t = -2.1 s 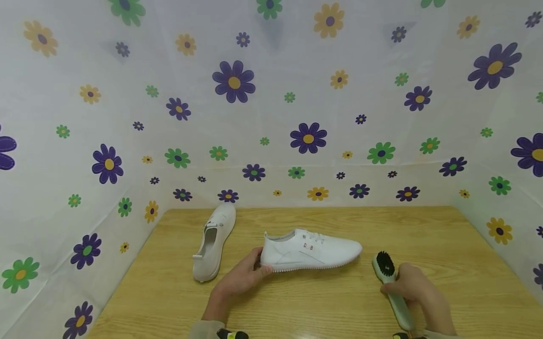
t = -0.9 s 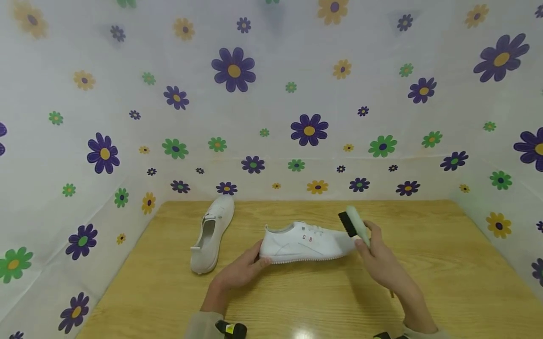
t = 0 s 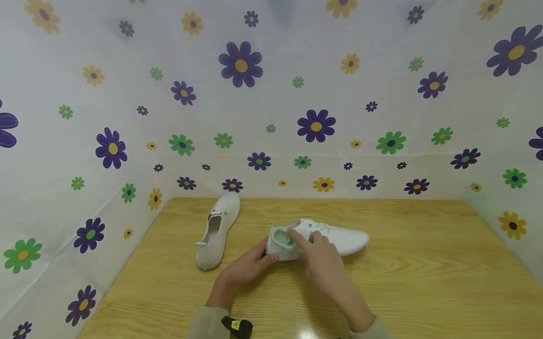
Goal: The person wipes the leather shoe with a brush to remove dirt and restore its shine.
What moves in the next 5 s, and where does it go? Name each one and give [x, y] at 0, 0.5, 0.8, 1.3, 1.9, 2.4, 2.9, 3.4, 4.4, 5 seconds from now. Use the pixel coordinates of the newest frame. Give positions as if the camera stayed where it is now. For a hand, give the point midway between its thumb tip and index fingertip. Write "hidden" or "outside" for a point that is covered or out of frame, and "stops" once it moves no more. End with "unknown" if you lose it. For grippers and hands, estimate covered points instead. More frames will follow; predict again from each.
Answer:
pale green shoe brush: [289, 243] [291, 242] [281, 246] [279, 249] [295, 237] [298, 237] [291, 245] [289, 238] [287, 241] [292, 244]

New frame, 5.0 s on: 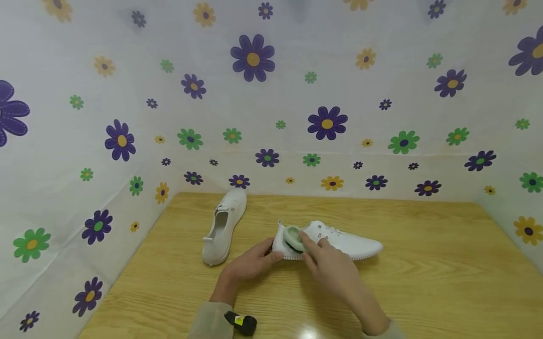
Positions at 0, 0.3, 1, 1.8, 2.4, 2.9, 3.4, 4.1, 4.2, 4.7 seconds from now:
pale green shoe brush: [300, 243] [293, 247] [309, 240] [313, 239] [297, 247] [308, 241] [311, 240] [304, 247] [315, 249] [312, 249]
right hand: [288, 239] [287, 241] [297, 238] [299, 237] [292, 242] [301, 240] [303, 238] [299, 242] stops

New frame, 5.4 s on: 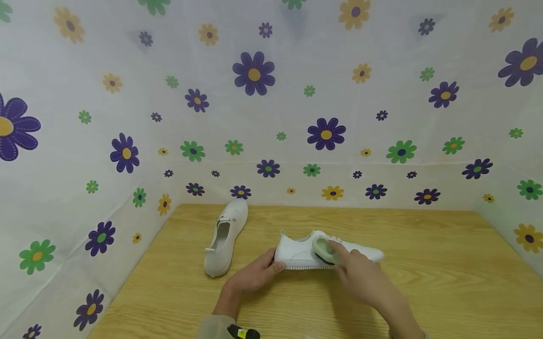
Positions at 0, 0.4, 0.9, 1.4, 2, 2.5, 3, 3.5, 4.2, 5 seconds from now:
pale green shoe brush: [330, 253] [315, 250] [326, 247] [338, 253] [343, 260] [333, 262] [330, 262] [330, 251] [333, 258] [361, 255]
right hand: [315, 249] [306, 247] [314, 247] [325, 249] [332, 256] [323, 254] [325, 254] [325, 248] [327, 252] [346, 250]

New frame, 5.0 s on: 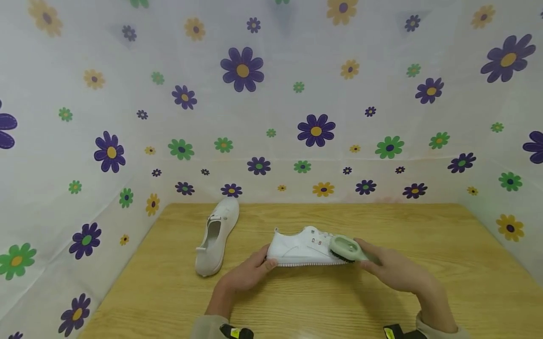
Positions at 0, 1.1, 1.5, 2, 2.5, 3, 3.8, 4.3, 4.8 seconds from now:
pale green shoe brush: [351, 250] [350, 256] [327, 249] [350, 245] [366, 246] [361, 245] [370, 244] [321, 248] [320, 244]
right hand: [337, 246] [338, 250] [322, 244] [340, 240] [354, 240] [351, 238] [358, 238] [320, 242] [314, 239]

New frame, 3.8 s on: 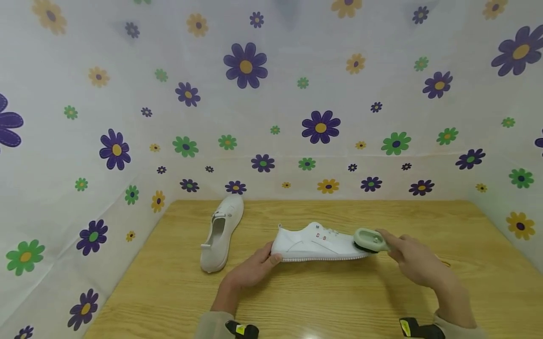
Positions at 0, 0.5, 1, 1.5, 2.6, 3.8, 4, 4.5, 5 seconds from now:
pale green shoe brush: [375, 242] [326, 246] [324, 241] hidden [294, 234] [319, 234] [310, 244] [319, 239] [324, 239]
right hand: [363, 236] [324, 240] [319, 237] unknown

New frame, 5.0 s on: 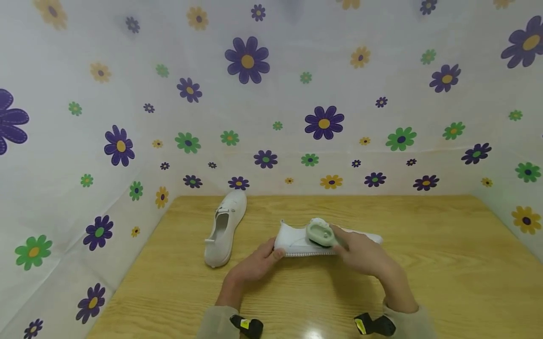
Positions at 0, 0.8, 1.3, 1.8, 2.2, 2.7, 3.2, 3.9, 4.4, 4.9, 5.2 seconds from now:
pale green shoe brush: [327, 236] [342, 236] [360, 232] [374, 233] [381, 237] [382, 237] [376, 241] [367, 246] [375, 244] [364, 246] [358, 247]
right hand: [321, 231] [332, 233] [348, 229] [363, 231] [367, 233] [368, 233] unknown

